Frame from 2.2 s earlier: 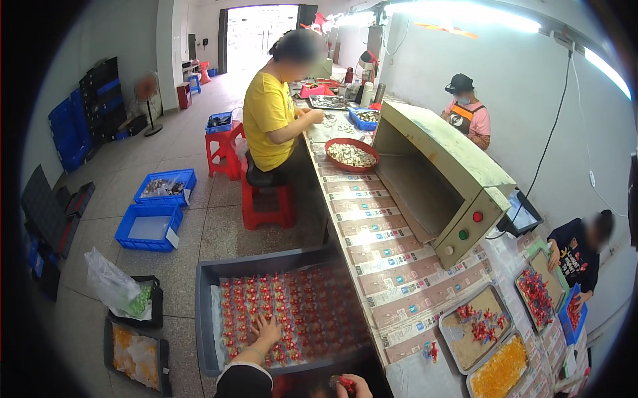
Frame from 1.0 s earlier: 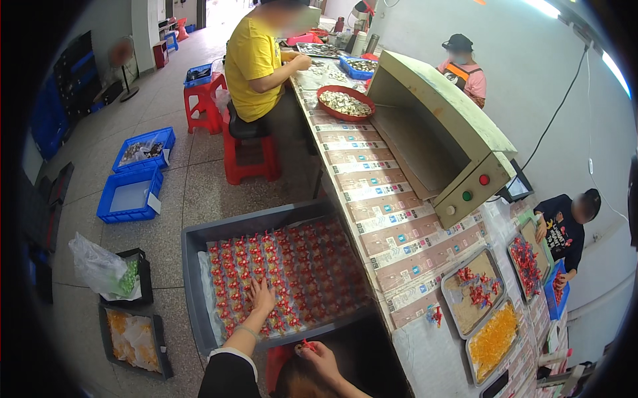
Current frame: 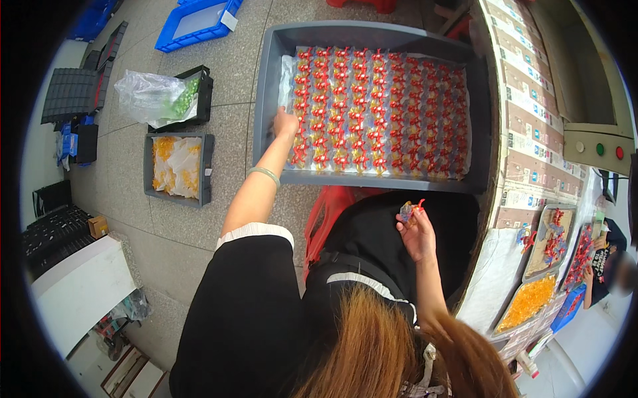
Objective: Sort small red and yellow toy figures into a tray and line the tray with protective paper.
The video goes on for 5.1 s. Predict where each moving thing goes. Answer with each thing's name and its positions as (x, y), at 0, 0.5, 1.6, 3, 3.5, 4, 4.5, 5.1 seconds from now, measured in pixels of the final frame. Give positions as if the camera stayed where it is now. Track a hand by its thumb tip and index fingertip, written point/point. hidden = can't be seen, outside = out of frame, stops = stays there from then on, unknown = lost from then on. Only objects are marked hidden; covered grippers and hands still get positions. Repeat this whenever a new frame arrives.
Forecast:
left hand: (292, 116)/(284, 106) (289, 140)/(281, 131) (294, 135)/(298, 125) (302, 89)/(304, 75) (296, 95)/(288, 85) (292, 136)/(291, 130) (318, 147)/(321, 144) (355, 149)/(357, 147)

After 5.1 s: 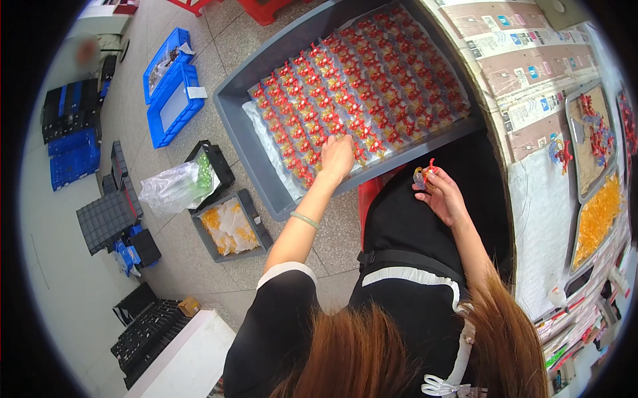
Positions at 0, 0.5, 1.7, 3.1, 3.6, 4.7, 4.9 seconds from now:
red and yellow toy figure: (424, 176) (424, 175) (425, 174) (428, 172) (429, 174) (284, 184) (286, 186)
left hand: (347, 149)/(348, 146) (377, 135)/(382, 131) (458, 111)/(457, 96) (287, 163)/(283, 163) (299, 173)/(302, 166) (289, 176)/(287, 175) (284, 180)/(282, 176)
right hand: (432, 173)/(427, 172) (433, 173)/(427, 171) (431, 171)/(425, 168) (434, 169)/(428, 167) (436, 170)/(430, 167) (383, 190)/(380, 181) (393, 191)/(390, 183)

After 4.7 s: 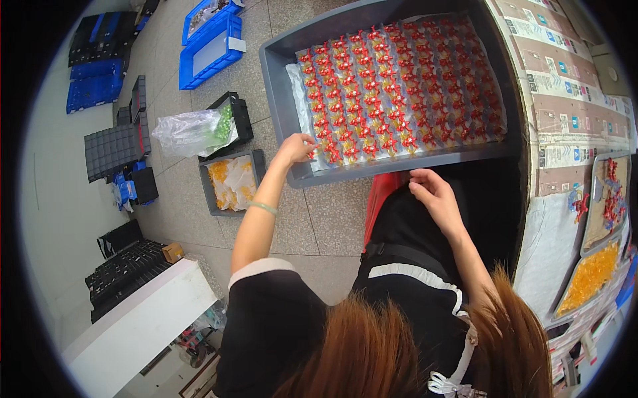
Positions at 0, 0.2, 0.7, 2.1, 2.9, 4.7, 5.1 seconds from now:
red and yellow toy figure: (310, 152) (311, 155) (320, 159) stops
left hand: (318, 146)/(316, 145) (310, 148)/(309, 144) (312, 146)/(312, 145) (322, 150)/(315, 146) (322, 128)/(308, 121) (326, 133)/(310, 124) (302, 116)/(295, 111)
right hand: (411, 186)/(410, 176) (420, 190)/(419, 182) (424, 191)/(421, 185) (428, 192)/(426, 186) stops

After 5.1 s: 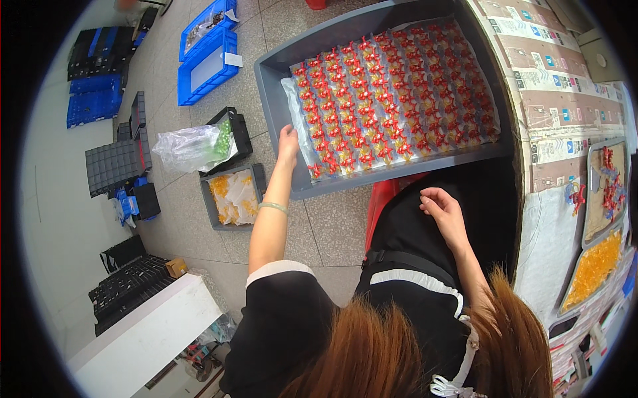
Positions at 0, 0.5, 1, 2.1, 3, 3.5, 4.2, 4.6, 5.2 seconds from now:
red and yellow toy figure: (315, 172) (315, 172) (315, 172) (319, 171) (321, 167) (354, 179) (483, 229) (557, 292) hidden
left hand: (296, 130)/(289, 124) (303, 103)/(302, 98) (318, 70)/(316, 61) (321, 172)/(315, 164) (317, 165)/(313, 162) (308, 162)/(306, 163) (440, 213)/(441, 195) (528, 223)/(540, 213) (627, 191)/(627, 185)
right hand: (425, 199)/(421, 195) (431, 207)/(430, 200) (463, 224)/(460, 216) (452, 221)/(451, 213) (453, 220)/(451, 213) (451, 218)/(449, 211) (432, 231)/(435, 197) (514, 259)/(519, 240) unknown

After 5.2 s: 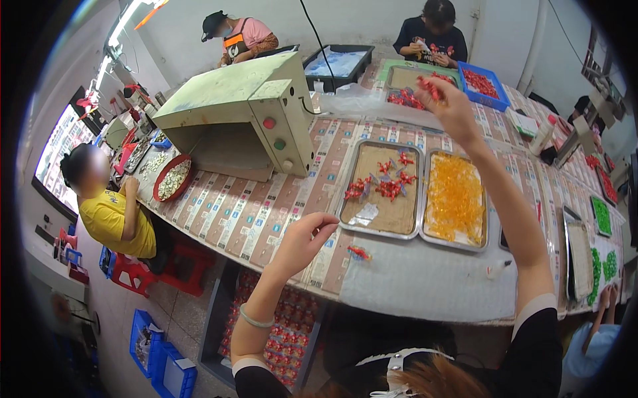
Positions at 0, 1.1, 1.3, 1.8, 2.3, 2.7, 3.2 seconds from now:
red and yellow toy figure: (431, 90) (422, 125) (425, 118) (430, 101) (437, 77) (306, 110) (187, 336)
white protective paper sheet: (367, 103) (367, 103) (355, 109) (330, 110) (271, 143) (205, 269) (175, 379)
left hand: (335, 228)/(336, 222) (376, 139)/(375, 141) (382, 129)/(380, 130) (363, 135)/(360, 130) (331, 146)/(328, 139) (138, 288)/(136, 275) (134, 355)/(131, 347)
right hand: (419, 97)/(423, 88) (426, 127)/(424, 121) (432, 118)/(427, 114) (426, 123)/(424, 117) (431, 79)/(422, 75) (289, 128)/(269, 110) (190, 343)/(175, 344)

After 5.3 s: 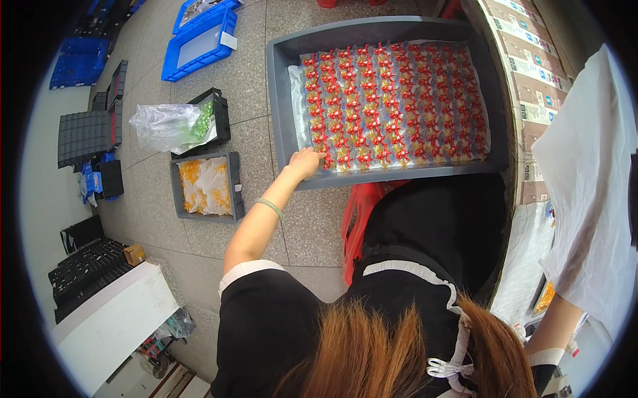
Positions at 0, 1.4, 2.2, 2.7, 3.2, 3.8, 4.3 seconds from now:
red and yellow toy figure: hidden (436, 86) (456, 128) (451, 144) (412, 168) (456, 106) (458, 114)
white protective paper sheet: (593, 189) (404, 132) (395, 105) (384, 99) (355, 123) (423, 97) (429, 90)
left hand: (314, 162)/(322, 156) (330, 118)/(333, 122) (331, 101)/(330, 100) (332, 107)/(342, 104) (291, 209)/(308, 197) (354, 111)/(352, 94) (432, 129)/(433, 110)

